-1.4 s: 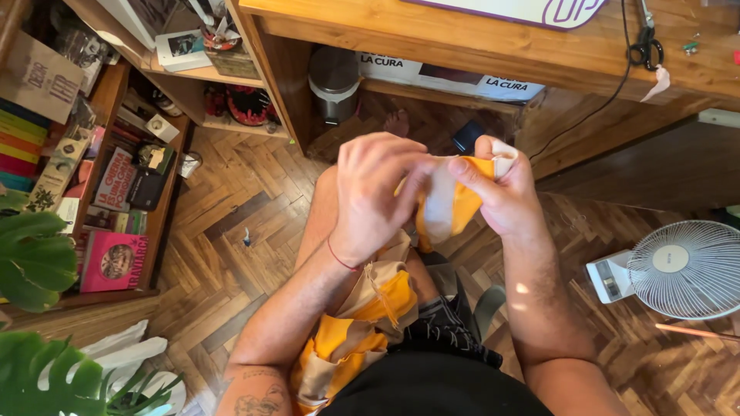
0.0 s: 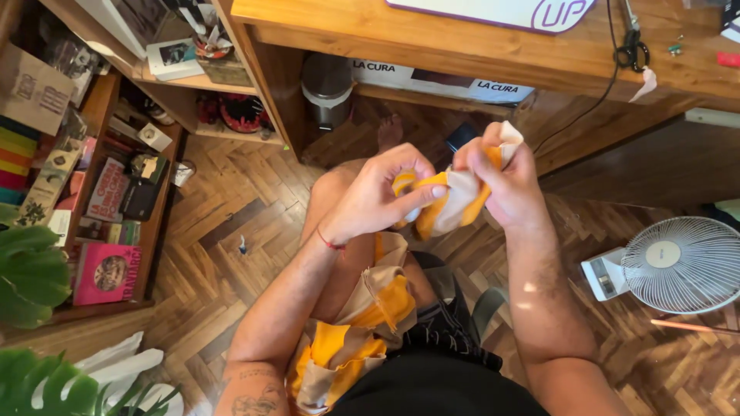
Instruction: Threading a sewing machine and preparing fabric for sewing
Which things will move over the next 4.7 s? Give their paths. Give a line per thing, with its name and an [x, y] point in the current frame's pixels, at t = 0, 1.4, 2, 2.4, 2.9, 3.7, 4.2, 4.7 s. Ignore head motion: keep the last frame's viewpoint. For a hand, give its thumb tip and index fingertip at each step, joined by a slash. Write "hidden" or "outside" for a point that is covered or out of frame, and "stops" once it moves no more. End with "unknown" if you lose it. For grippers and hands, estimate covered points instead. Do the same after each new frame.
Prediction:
left hand: [444, 199]/[433, 187] [387, 159]/[372, 104] [447, 201]/[426, 189] [447, 201]/[437, 175] [437, 185]/[436, 179] [452, 214]/[456, 171] [451, 188]/[444, 166] [441, 179]/[444, 174]
right hand: [467, 161]/[489, 157] [471, 173]/[501, 175] [454, 215]/[442, 175] [459, 181]/[452, 185] [453, 179]/[444, 181] [470, 166]/[467, 172] [462, 178]/[467, 178] [458, 168]/[458, 169]

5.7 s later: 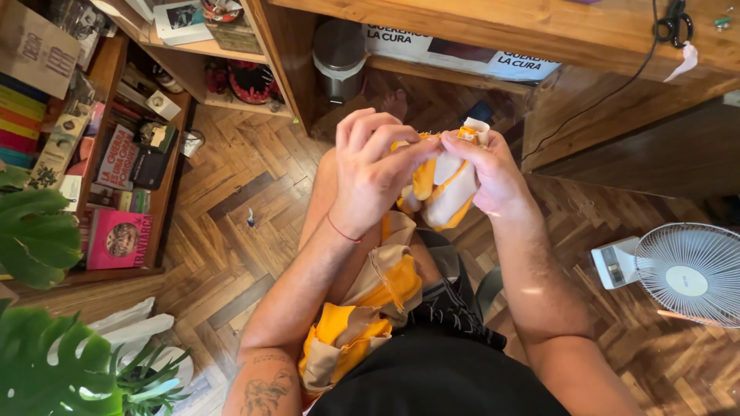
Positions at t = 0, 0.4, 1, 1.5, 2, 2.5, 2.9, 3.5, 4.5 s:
yellow and beige striped fabric: [437, 185] [438, 178] [457, 180] [484, 184] [491, 165] [478, 174] [468, 171] [456, 173] [477, 175]
left hand: [432, 148]/[435, 144] [409, 128]/[408, 129] [302, 91]/[310, 95] [500, 176]/[518, 123] [497, 143]/[492, 130] [485, 136]/[483, 130] [465, 137]/[462, 131] [359, 104]/[362, 106] [473, 154]/[469, 127]
right hand: [441, 140]/[442, 144] [450, 139]/[452, 144] [475, 136]/[477, 138] [521, 139]/[512, 150] [527, 131]/[527, 131] [492, 134]/[495, 136] [499, 130]/[499, 136] [505, 127]/[503, 133] [493, 148]/[493, 140]

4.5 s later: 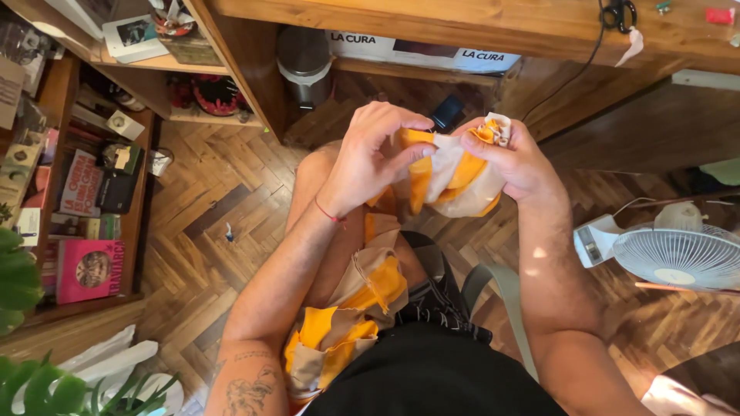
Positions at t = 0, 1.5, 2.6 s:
yellow and beige striped fabric: [443, 176] [433, 167] [428, 181]
left hand: [435, 156]/[429, 129] [246, 121]/[226, 94] [424, 161]/[408, 142]
right hand: [456, 146]/[456, 139] [469, 132]/[470, 127] [447, 126]/[450, 137]

